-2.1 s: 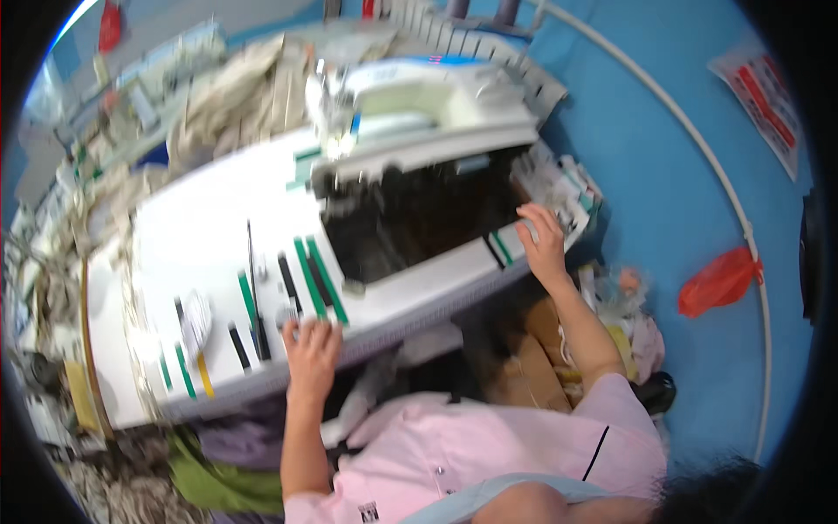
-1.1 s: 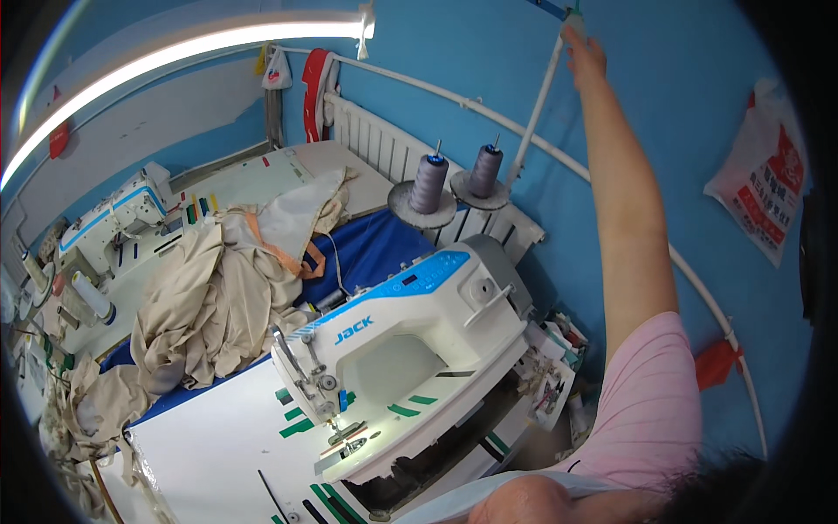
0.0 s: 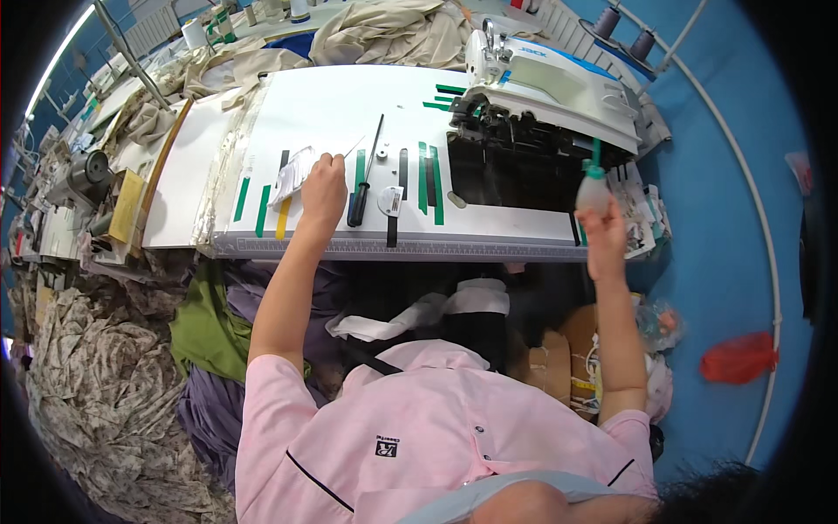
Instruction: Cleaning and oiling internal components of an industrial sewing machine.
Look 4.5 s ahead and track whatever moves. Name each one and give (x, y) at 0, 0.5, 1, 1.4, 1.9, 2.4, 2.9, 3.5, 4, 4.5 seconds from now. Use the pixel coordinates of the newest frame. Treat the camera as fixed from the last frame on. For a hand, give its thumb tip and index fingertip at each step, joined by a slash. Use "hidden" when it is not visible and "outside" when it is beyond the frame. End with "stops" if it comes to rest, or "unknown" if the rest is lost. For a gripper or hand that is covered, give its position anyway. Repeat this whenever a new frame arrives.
oil bottle with green nozzle: (593, 191) (538, 161) (512, 131) (505, 131) (506, 137) (504, 152) (495, 152) (503, 163) (500, 165) (490, 151)
awl with brown handle: (344, 156) (347, 165) (342, 177) stops
left hand: (336, 172)/(340, 164) (348, 184)/(348, 169) (347, 198)/(339, 180) (348, 200)/(340, 183) (348, 205)/(339, 184) (346, 205)/(339, 186) (342, 204)/(337, 187) stops
right hand: (586, 210)/(593, 190) (536, 178)/(553, 156) (516, 146)/(512, 116) (513, 149)/(501, 115) (515, 154)/(501, 123) (510, 169)/(501, 140) (498, 167)/(497, 140) (503, 179)/(506, 155) (499, 179)/(509, 156) (486, 165)/(499, 144)

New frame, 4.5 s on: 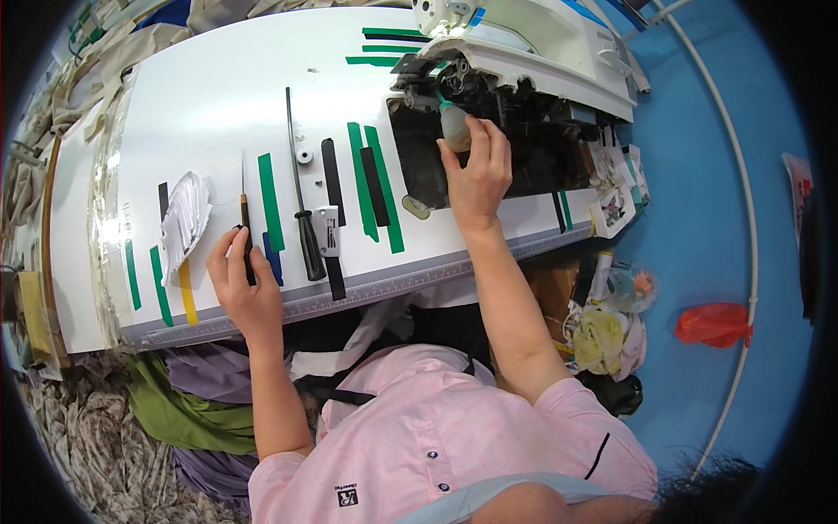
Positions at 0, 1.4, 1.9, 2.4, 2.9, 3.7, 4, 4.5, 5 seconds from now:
oil bottle with green nozzle: (454, 126) (471, 100) (500, 116) (502, 118) (521, 124) (494, 131) (490, 132) (490, 141) (542, 138)
right hand: (446, 144)/(469, 117) (487, 125)/(465, 72) (504, 139)/(507, 97) (506, 140)/(505, 99) (523, 142)/(529, 107) (495, 150)/(491, 113) (495, 153)/(478, 115) (501, 165)/(484, 127) (538, 156)/(566, 124)

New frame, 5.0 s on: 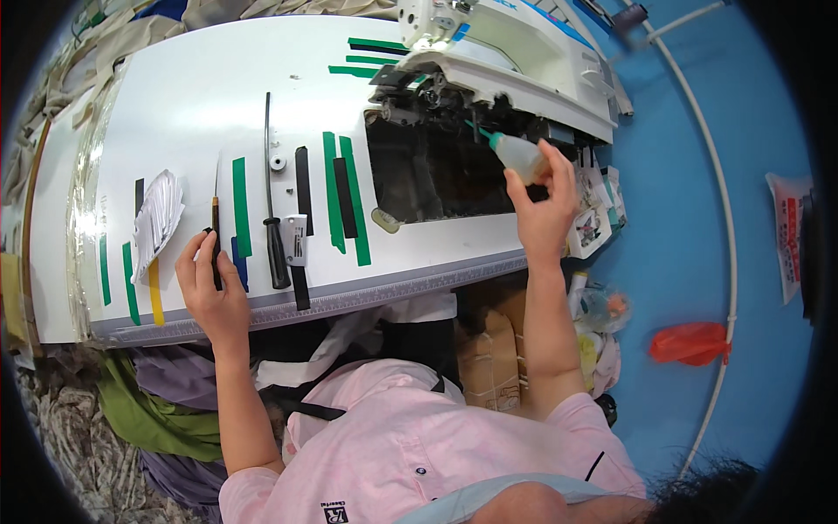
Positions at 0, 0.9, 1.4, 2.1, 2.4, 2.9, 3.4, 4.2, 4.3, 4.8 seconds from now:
oil bottle with green nozzle: (519, 156) (522, 195) (505, 186) (507, 186) (502, 185) (545, 174) (522, 127) (516, 145) (514, 145) (524, 161)
left hand: (217, 254)/(211, 233) (203, 252)/(200, 234) stops
right hand: (513, 174)/(544, 143) (524, 197)/(537, 184) (508, 189)/(518, 175) (505, 190)/(517, 172) (496, 189)/(510, 172) (536, 187)/(564, 162) (507, 135)/(541, 118) (503, 153)/(536, 135) (501, 151)/(535, 134) (510, 166)/(547, 156)

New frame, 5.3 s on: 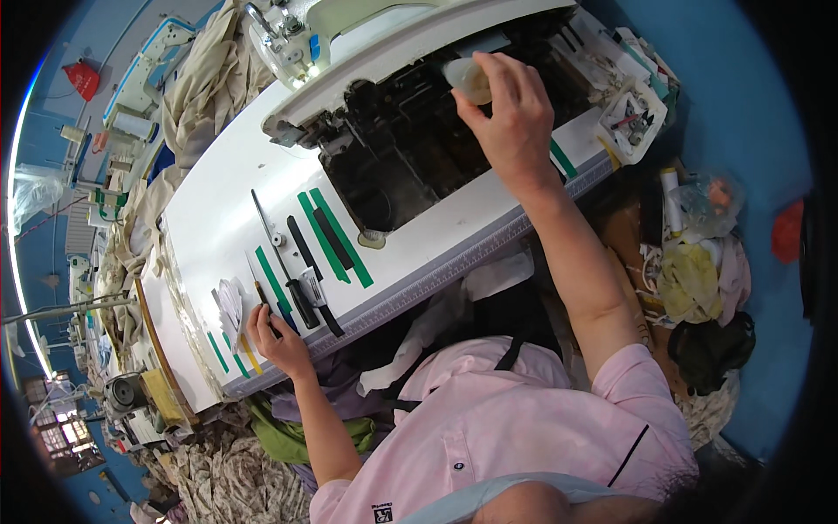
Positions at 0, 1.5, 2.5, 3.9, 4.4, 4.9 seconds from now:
oil bottle with green nozzle: (467, 80) (402, 106) (398, 114) (441, 109) (466, 112) (481, 182)
left hand: (269, 316)/(265, 306) (267, 314)/(263, 305) (267, 315)/(263, 306) (270, 312)/(265, 302) (274, 315)/(268, 305) (322, 307)/(309, 294)
right hand: (462, 90)/(479, 57) (395, 126)/(404, 77) (408, 135)/(413, 97) (441, 122)/(453, 88) (461, 123)/(477, 92) (497, 187)/(488, 173)

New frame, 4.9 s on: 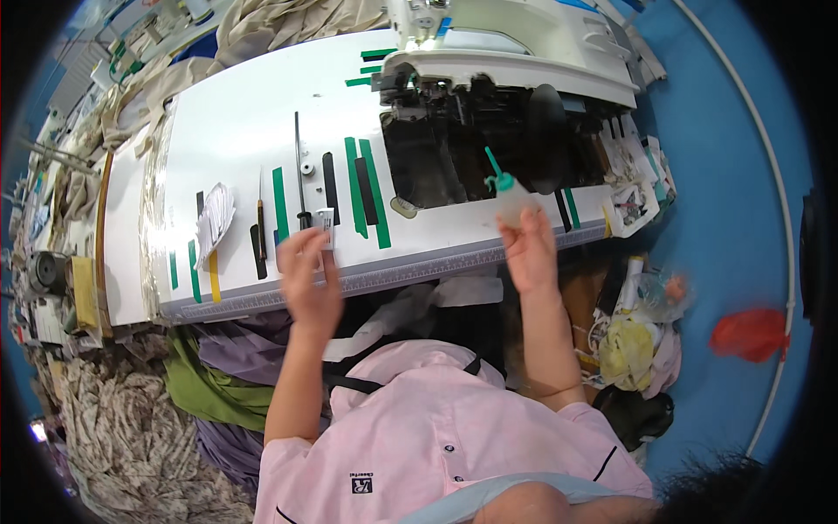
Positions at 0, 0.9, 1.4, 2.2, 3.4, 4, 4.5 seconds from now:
oil bottle with green nozzle: (513, 200) (417, 223) (415, 229) (411, 73) (415, 160) (402, 198) (396, 227)
white and blue Jack sewing machine head: (517, 33) (498, 7) (494, 3) (502, 11) (537, 29) (561, 78) (573, 109)
left hand: (326, 253)/(325, 233) (427, 238)/(400, 209) (421, 243)/(395, 212) (432, 90)/(408, 65) (425, 185)/(414, 140) (414, 215)/(401, 179) (409, 245)/(393, 216)
right hand: (526, 209)/(520, 196) outside (509, 24)/outside (499, 28)/outside (525, 42)/outside (548, 63)/(562, 24) (547, 118)/(574, 80)

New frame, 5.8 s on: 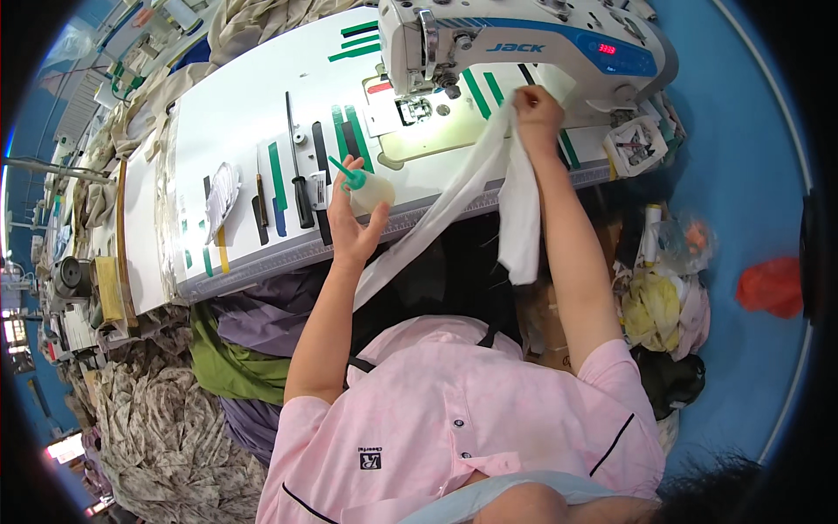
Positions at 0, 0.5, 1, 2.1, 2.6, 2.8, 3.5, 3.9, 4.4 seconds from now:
oil bottle with green nozzle: (369, 191) (372, 198) (374, 196) (368, 201) (365, 201) (366, 201) (370, 213) (333, 242) (265, 265)
long white cloth strip: (482, 164) (473, 173) (466, 164) (449, 180) (451, 181) (456, 170) (481, 204) (447, 197) (408, 232)
left hand: (384, 205)/(360, 165) (388, 209)/(365, 172) (389, 208)/(367, 173) (383, 214)/(363, 181) (381, 211)/(358, 174) (382, 212)/(360, 178) (383, 225)/(359, 184) (349, 255)/(319, 216) (281, 271)/(252, 244)
right hand: (518, 92)/(519, 92) (481, 112)/(472, 97) (474, 87)/(462, 81) (435, 102)/(427, 92) (433, 107)/(429, 105) (471, 88)/(467, 88) (497, 142)/(485, 125) (439, 129)/(429, 120) (315, 196)/(320, 191)

